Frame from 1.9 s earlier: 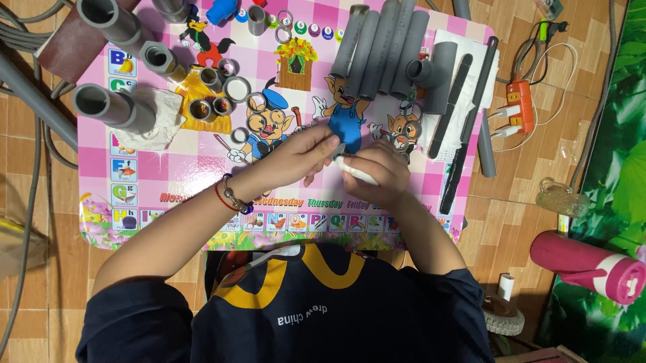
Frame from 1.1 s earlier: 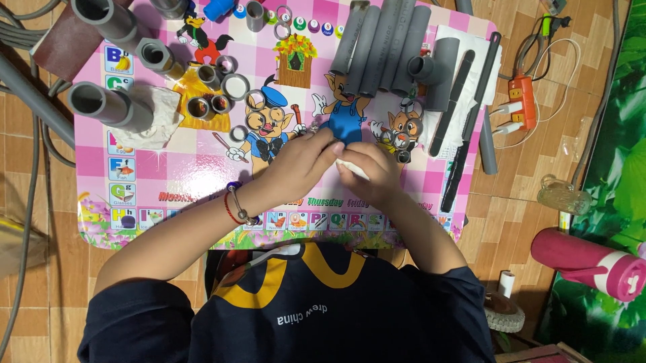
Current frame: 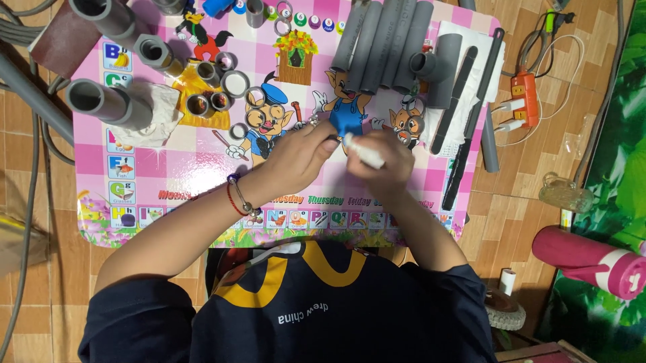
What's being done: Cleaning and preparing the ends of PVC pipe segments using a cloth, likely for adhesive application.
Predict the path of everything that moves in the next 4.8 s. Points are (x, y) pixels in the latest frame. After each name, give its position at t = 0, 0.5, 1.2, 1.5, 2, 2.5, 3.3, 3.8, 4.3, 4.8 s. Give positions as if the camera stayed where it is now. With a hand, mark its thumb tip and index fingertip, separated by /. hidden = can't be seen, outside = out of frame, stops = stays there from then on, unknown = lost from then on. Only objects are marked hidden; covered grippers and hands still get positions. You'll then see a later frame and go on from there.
white wiping cloth: (364, 152) (372, 148) (356, 174) (363, 169) (335, 163) (362, 161) (351, 153) (334, 155) (326, 163) (351, 142)
short grey PVC ring: (334, 139) (333, 143) (331, 148) (328, 151) (332, 155) (326, 151) (322, 148) (329, 150) (328, 149) (322, 146)
left hand: (335, 143)/(336, 140) (325, 130)/(330, 136) (320, 123)/(323, 156) (318, 118)/(315, 167) (325, 126)/(321, 170) (324, 123)/(317, 163) (318, 117)/(315, 163) (316, 122)/(323, 165) (313, 120)/(325, 161) (313, 116)/(317, 163)
right hand: (351, 143)/(356, 139) (359, 140)/(357, 136) (340, 157)/(342, 154) (345, 157)/(352, 158) (334, 169)/(337, 173) (345, 155)/(354, 147) (346, 159)/(344, 160) (338, 165)/(333, 166) (327, 167)/(322, 174) (351, 144)/(351, 144)

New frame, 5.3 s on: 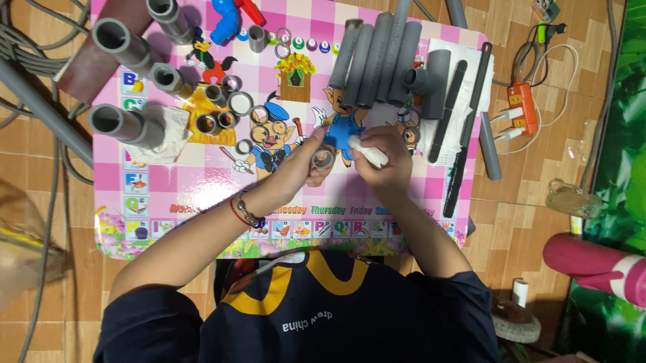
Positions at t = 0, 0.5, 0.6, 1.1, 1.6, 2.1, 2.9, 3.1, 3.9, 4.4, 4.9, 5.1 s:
white wiping cloth: (369, 152) (358, 135) (361, 133) (363, 133) (367, 137) (371, 145) (359, 158) (368, 148) (358, 146) (359, 150) stops
short grey PVC ring: (323, 158) (339, 142) (344, 143) (345, 139) (344, 137) (345, 145) (341, 142) (343, 146) (337, 144) stops
left hand: (320, 128)/(321, 168) (330, 143)/(340, 139) (337, 146)/(345, 134) (340, 146)/(346, 122) (343, 148)/(347, 127) (341, 149)/(343, 134) (339, 139)/(343, 131) (339, 143)/(343, 134) stops
right hand: (355, 146)/(363, 145) (367, 138)/(368, 125) (374, 134)/(369, 121) (377, 133)/(370, 123) (356, 144)/(362, 126) (358, 143)/(358, 132) (345, 154)/(343, 147) (354, 146)/(352, 137) (345, 152)/(353, 133) (344, 155)/(353, 135) stops

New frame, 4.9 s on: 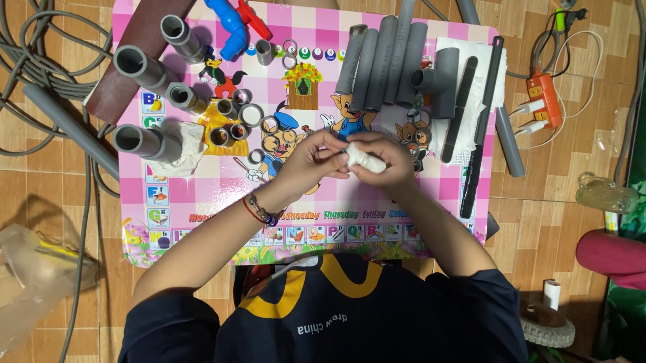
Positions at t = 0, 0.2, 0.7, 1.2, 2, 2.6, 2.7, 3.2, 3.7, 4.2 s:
white wiping cloth: (364, 158) (364, 160) (358, 158) (364, 149) (357, 161) (351, 163) (350, 163) (372, 149) (357, 178) (357, 176)
short grey PVC ring: (344, 153) (343, 154) (344, 153) (347, 156) (343, 145) (338, 148) (338, 149) (331, 149) (340, 161) (342, 164)
left hand: (347, 156)/(347, 147) (344, 153)/(346, 145) (343, 152)/(346, 145) (344, 152)/(349, 144) (339, 142)/(347, 141) (333, 134)/(346, 143) (332, 132)/(346, 142) (324, 127)/(344, 143) (337, 140)/(349, 155) (335, 143)/(346, 156)
right hand: (351, 165)/(356, 146) (352, 168)/(357, 149) (353, 168)/(358, 150) (359, 160)/(366, 142) (349, 167)/(352, 150) (348, 165)/(348, 153) (347, 165)/(346, 154) (361, 150)/(368, 135) (347, 178)/(352, 165) (346, 172)/(350, 167)

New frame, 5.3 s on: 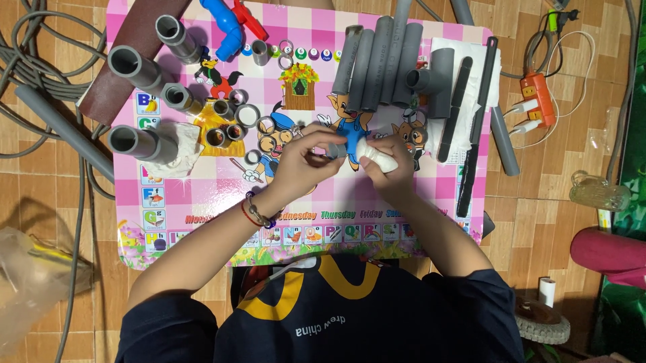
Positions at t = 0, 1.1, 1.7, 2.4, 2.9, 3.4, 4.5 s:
white wiping cloth: (376, 156) (359, 167) (377, 159) (363, 171) (371, 166) (382, 146) (382, 153)
short grey PVC ring: (336, 150) (340, 159) (343, 159) (344, 159) (347, 170) (339, 151) (349, 153)
left hand: (344, 157)/(343, 135) (334, 161)/(352, 144) (338, 161)/(351, 147) (336, 167)/(349, 147) (349, 179)/(354, 151) (341, 159)/(339, 138) (348, 159)/(349, 139)
right hand: (363, 156)/(369, 144) (346, 168)/(351, 158) (369, 161)/(365, 155) (349, 169)/(348, 165) (363, 156)/(358, 156) (375, 145)/(378, 132) (368, 153)/(373, 145)

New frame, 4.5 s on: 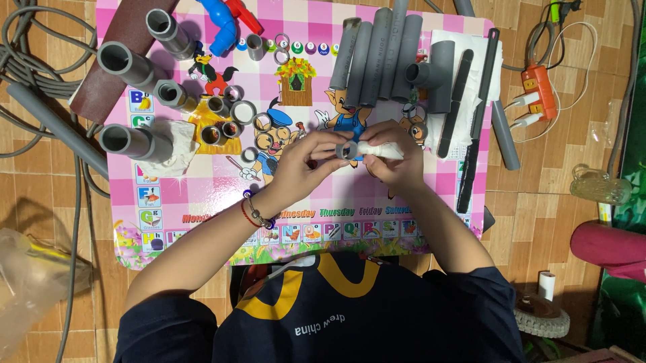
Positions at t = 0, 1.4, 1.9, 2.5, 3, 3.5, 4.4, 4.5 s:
white wiping cloth: (381, 150) (392, 136) (363, 167) (345, 200) (376, 155) (364, 160) (363, 151) (358, 156)
short grey PVC ring: (347, 150) (335, 149) (321, 124) (292, 135) stops
short grey PVC ring: (393, 141) (393, 141) (393, 141) (388, 122) (338, 161) (334, 163) (327, 157) (329, 159)
left hand: (346, 157)/(346, 136) (335, 153)/(339, 137) (304, 146)/(323, 121) (382, 140)/(387, 136) (339, 169)/(342, 152) (333, 168)/(339, 153) (325, 157)/(332, 143) (326, 157)/(334, 144)
right hand: (366, 150)/(371, 141) (388, 136)/(379, 133) (351, 181)/(344, 175) (343, 217)/(333, 214) (369, 168)/(361, 161) (347, 165)/(351, 155) (353, 162)/(357, 145) (349, 167)/(353, 150)

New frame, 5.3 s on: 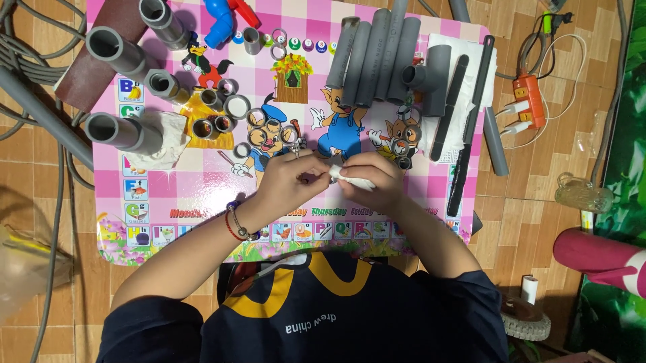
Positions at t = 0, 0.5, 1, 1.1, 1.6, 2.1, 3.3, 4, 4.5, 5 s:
white wiping cloth: (352, 178) (352, 179) (350, 180) (350, 180) (354, 182) (358, 167) (359, 165) (359, 167) stops
left hand: (327, 170)/(327, 173) (328, 171)/(325, 176) (330, 176)/(326, 176) (329, 176)/(326, 177) (329, 171)/(330, 169) (329, 166)/(332, 168) (333, 163)/(335, 164) stops
right hand: (339, 179)/(339, 172) (340, 180)/(341, 172) (337, 178)/(339, 173) (338, 179)/(339, 173) (341, 181)/(342, 177) (345, 168)/(347, 161) (346, 167)/(348, 161) (346, 169)/(347, 166) stops

